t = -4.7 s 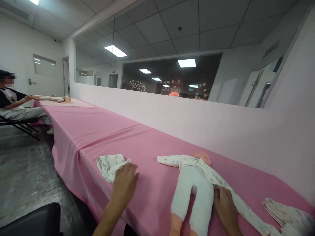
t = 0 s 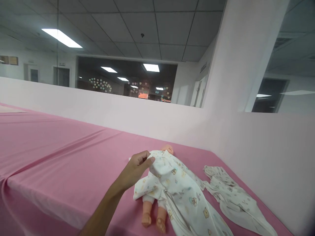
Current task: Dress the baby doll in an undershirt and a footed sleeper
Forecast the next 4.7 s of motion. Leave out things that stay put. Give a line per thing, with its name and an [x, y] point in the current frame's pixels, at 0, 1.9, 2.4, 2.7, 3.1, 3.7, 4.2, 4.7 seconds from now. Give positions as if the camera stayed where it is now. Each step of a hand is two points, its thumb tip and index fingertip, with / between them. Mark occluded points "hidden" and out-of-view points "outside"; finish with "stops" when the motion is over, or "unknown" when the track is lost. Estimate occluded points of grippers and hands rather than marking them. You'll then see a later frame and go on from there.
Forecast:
white patterned baby pants: [175, 191] [167, 207] [135, 192] [122, 190] [118, 207] [135, 210] [134, 209] [144, 193]
baby doll in a patterned undershirt: [161, 177] [161, 177] [161, 177] [161, 177] [164, 170] stops
left hand: [154, 158]/[151, 167] [172, 199]/[174, 200] [133, 170]/[134, 167] [121, 170]/[121, 164] [126, 196]/[127, 186] [141, 196]/[141, 184] [139, 194]/[142, 184] [142, 202]/[145, 198]

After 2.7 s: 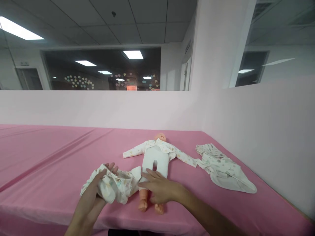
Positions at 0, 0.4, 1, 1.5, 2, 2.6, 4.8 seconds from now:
white patterned baby pants: [114, 184] [112, 200] [129, 199] [129, 198] [137, 182] [137, 170] [156, 176]
left hand: [110, 166]/[110, 160] [118, 189]/[120, 179] [134, 185]/[134, 174] [131, 184]/[135, 174] [134, 190]/[138, 186] [141, 191]/[138, 178] [141, 181]/[140, 178]
right hand: [152, 194]/[140, 184] [144, 197]/[138, 186] [139, 196]/[132, 195] unknown

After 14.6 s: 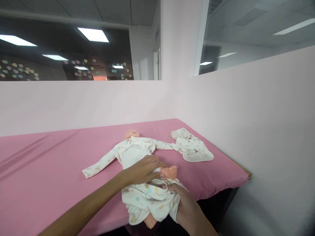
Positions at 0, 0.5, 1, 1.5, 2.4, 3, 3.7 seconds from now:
white patterned baby pants: [150, 201] [159, 196] [161, 196] [152, 189] [153, 188] [149, 182] [145, 194]
left hand: [162, 175]/[167, 169] [159, 182]/[163, 176] [156, 178]/[161, 177] [174, 199]/[173, 189] [159, 195]/[165, 194] [155, 184]/[158, 175] [145, 173]/[140, 178]
right hand: [166, 185]/[163, 180] [176, 178]/[176, 175] [170, 178]/[170, 174] [176, 171]/[165, 176] [164, 181]/[165, 194] [168, 189]/[163, 188] [145, 175]/[144, 171]

